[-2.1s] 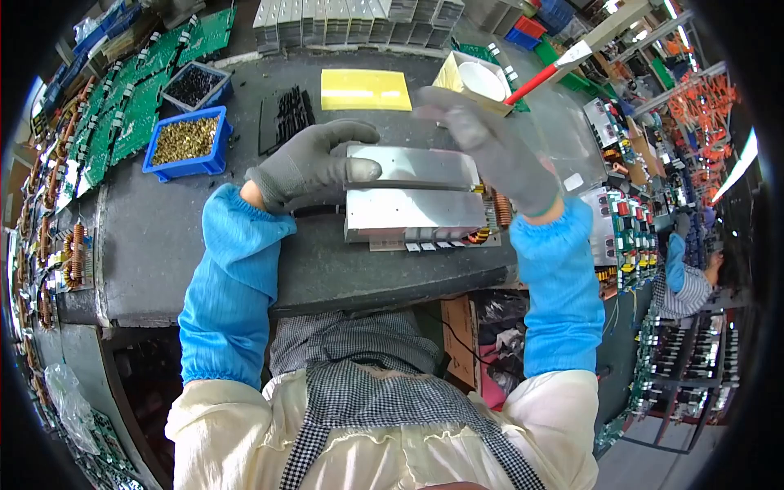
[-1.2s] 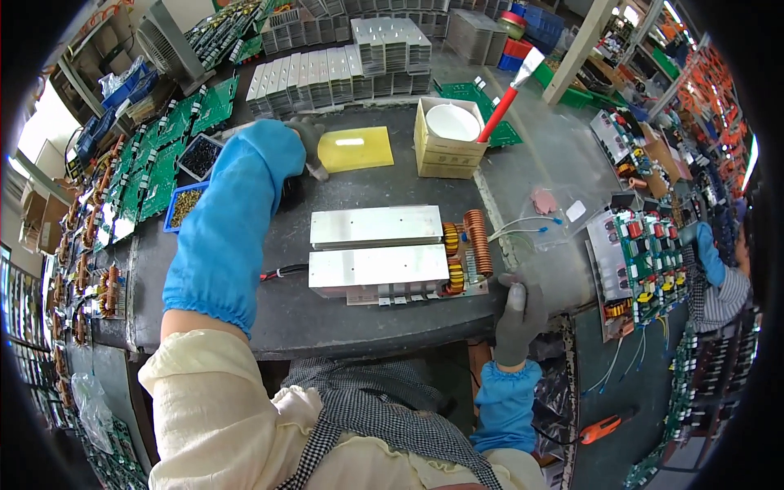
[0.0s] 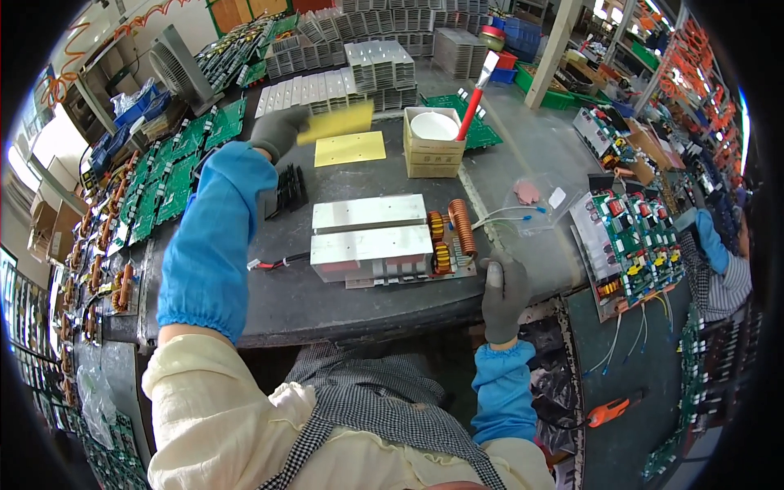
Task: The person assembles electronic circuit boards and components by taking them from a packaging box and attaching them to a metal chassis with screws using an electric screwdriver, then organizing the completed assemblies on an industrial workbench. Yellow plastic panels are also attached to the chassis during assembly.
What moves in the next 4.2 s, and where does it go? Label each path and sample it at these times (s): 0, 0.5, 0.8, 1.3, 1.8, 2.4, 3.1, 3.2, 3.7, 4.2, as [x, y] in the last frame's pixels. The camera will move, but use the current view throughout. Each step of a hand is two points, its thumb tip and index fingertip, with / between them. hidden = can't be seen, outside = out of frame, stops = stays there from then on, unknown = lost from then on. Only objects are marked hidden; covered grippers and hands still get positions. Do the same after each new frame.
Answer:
yellow plastic panel: [336, 121] [381, 142] [409, 195] [381, 231] stops
left hand: [304, 125]/[308, 118] [322, 149]/[327, 125] [360, 189]/[373, 159] [326, 216]/[313, 178] [334, 218]/[327, 192] [292, 182]/[296, 166] [230, 164]/[224, 164] [237, 156]/[233, 158] [231, 145]/[236, 145] [263, 178]/[275, 183]
right hand: [498, 265]/[495, 255] [523, 233]/[527, 215] [470, 184]/[482, 150] [433, 215]/[436, 191] [434, 214]/[433, 198] [468, 197]/[459, 183] [467, 196]/[459, 186] [474, 197]/[466, 187] [479, 185]/[472, 175] [277, 183]/[261, 155]

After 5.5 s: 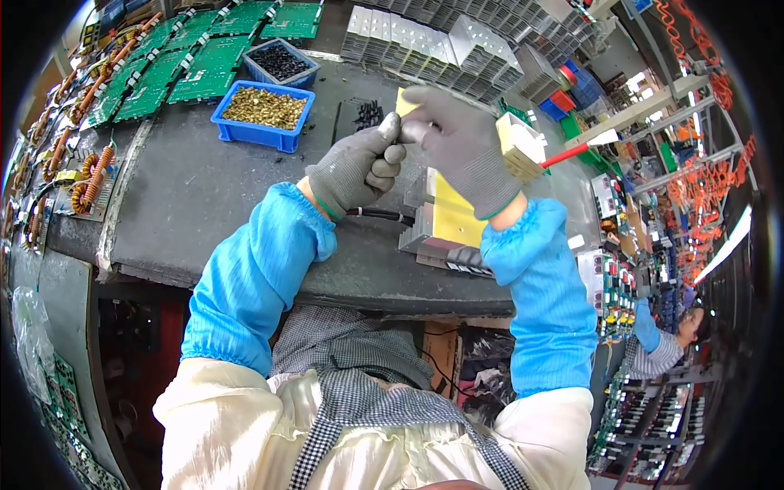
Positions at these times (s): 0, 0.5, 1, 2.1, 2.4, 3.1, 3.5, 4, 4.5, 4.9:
small black spacer: [401, 126] [464, 188] hidden [462, 186] stops
small black spacer: hidden hidden hidden [413, 135] [412, 135] [495, 198] [488, 198] hidden hidden hidden
left hand: [386, 117]/[401, 137] [382, 119]/[396, 137] [387, 131]/[400, 131] [395, 126]/[413, 146] [400, 127]/[401, 147] [379, 137]/[387, 133] [387, 137]/[397, 134] [396, 141]/[405, 140] [397, 133]/[412, 147] [417, 145]/[422, 165]
right hand: [414, 126]/[411, 102] [473, 184]/[470, 159] [465, 182]/[463, 165] [467, 170]/[467, 140] [411, 149]/[406, 123] [507, 198]/[508, 180] [500, 195]/[500, 178] [496, 193]/[495, 184] [443, 158]/[439, 136] [434, 154]/[434, 127]

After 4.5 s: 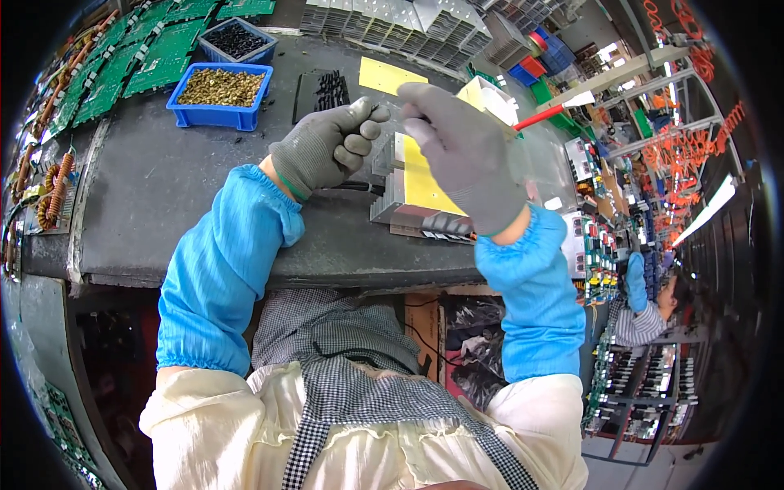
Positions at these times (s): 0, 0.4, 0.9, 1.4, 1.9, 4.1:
small black spacer: hidden [391, 114] [440, 194] hidden hidden [431, 192]
small black spacer: hidden hidden hidden hidden [374, 108] [470, 202]
left hand: [363, 101]/[379, 114] [385, 112]/[392, 132] [361, 106]/[371, 106] [365, 101]/[377, 115] [367, 94]/[376, 119] [231, 2]/[246, 5]
right hand: [414, 122]/[409, 99] [404, 119]/[403, 91] [452, 186]/[450, 162] [442, 192]/[437, 174] [389, 120]/[385, 92] [553, 142]/[550, 138]

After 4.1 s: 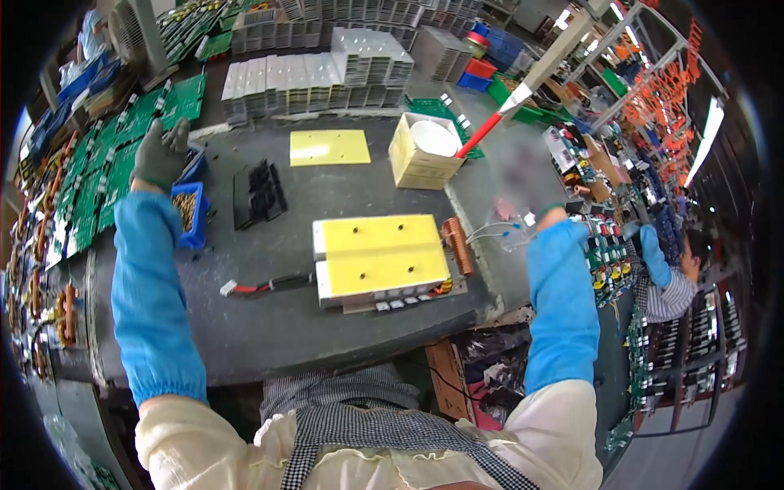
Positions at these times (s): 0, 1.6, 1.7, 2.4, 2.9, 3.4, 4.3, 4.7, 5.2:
green circuit board with red capacitors: hidden [531, 317] [533, 322] [584, 353] [529, 236] [387, 260] [385, 258] [391, 261] [402, 255]
left hand: [161, 123]/[175, 122] [478, 396]/[497, 352] [477, 400]/[499, 359] [474, 377]/[485, 364] [262, 341]/[267, 244] [356, 320]/[341, 202] [357, 319]/[339, 213] [360, 330]/[333, 206] [363, 325]/[331, 195]
right hand: [511, 155]/[509, 150] [527, 402]/[512, 332] [523, 397]/[500, 331] [548, 407]/[556, 324] [536, 307]/[558, 223] [456, 285]/[421, 207] unknown

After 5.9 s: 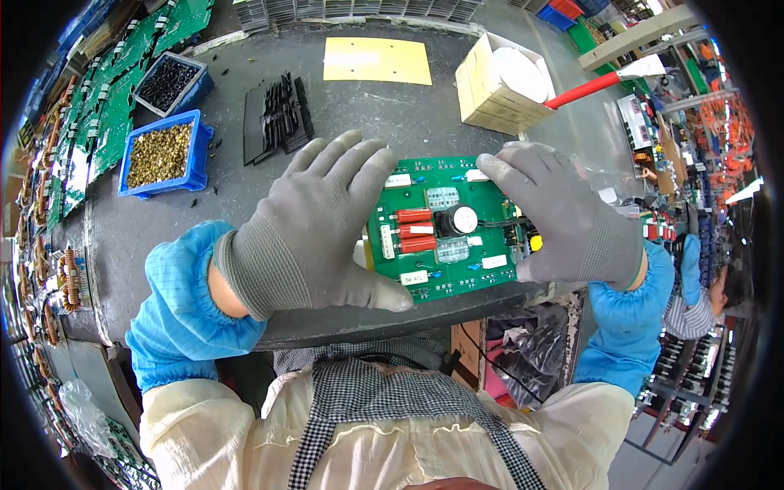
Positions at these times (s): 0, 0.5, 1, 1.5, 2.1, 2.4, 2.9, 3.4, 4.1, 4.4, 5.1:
green circuit board with red capacitors: [448, 228] [446, 225] [442, 223] [436, 221] [440, 215] [429, 203] [429, 194] [432, 207] [450, 206] [433, 204] [429, 209]
red and black cable with white connector: [288, 265] [288, 265] [288, 265] [288, 265] [288, 265] [288, 265] [288, 265] [288, 265] [288, 265] [279, 201] [283, 158]
left hand: [397, 311]/[383, 150] [397, 296]/[385, 149] [398, 305]/[377, 155] [399, 291]/[375, 156] [396, 286]/[359, 169] [369, 259]/[366, 146] [355, 233]/[381, 126] [358, 223]/[372, 125] [220, 213]/[218, 144] [239, 210]/[206, 193] [226, 124]/[238, 117]
right hand: [525, 248]/[491, 161] [502, 289]/[495, 159] [488, 282]/[480, 157] [491, 262]/[464, 140] [492, 259]/[462, 140] [470, 263]/[463, 147] [464, 266]/[474, 166] [436, 303]/[427, 182] [447, 253]/[394, 132] [444, 258]/[384, 133] [426, 270]/[379, 145]

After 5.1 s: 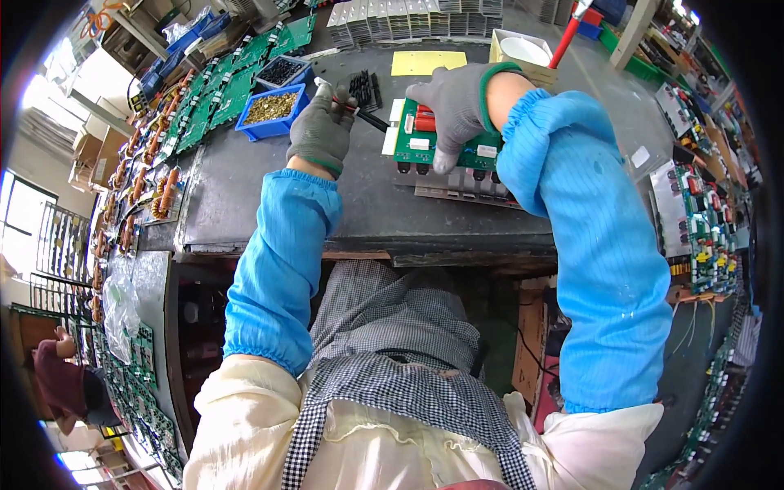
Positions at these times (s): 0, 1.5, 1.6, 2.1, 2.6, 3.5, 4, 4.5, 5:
green circuit board with red capacitors: [451, 132] [452, 144] [435, 144] [444, 144] [443, 146] [452, 141] [454, 136] stops
red and black cable with white connector: [355, 110] hidden hidden hidden hidden [401, 119] [401, 124] [396, 126] [413, 130]
left hand: [320, 85]/[328, 86] [401, 106]/[384, 113] [396, 106]/[378, 114] [401, 122]/[387, 128] [402, 127]/[394, 132] [390, 129]/[405, 108] [400, 136]/[407, 112] [385, 132]/[388, 125] [402, 135]/[406, 117]
right hand: [450, 174]/[415, 96] [441, 176]/[433, 118] [438, 176]/[426, 117] [441, 176]/[419, 104] [442, 174]/[419, 103] [443, 174]/[422, 102] stops

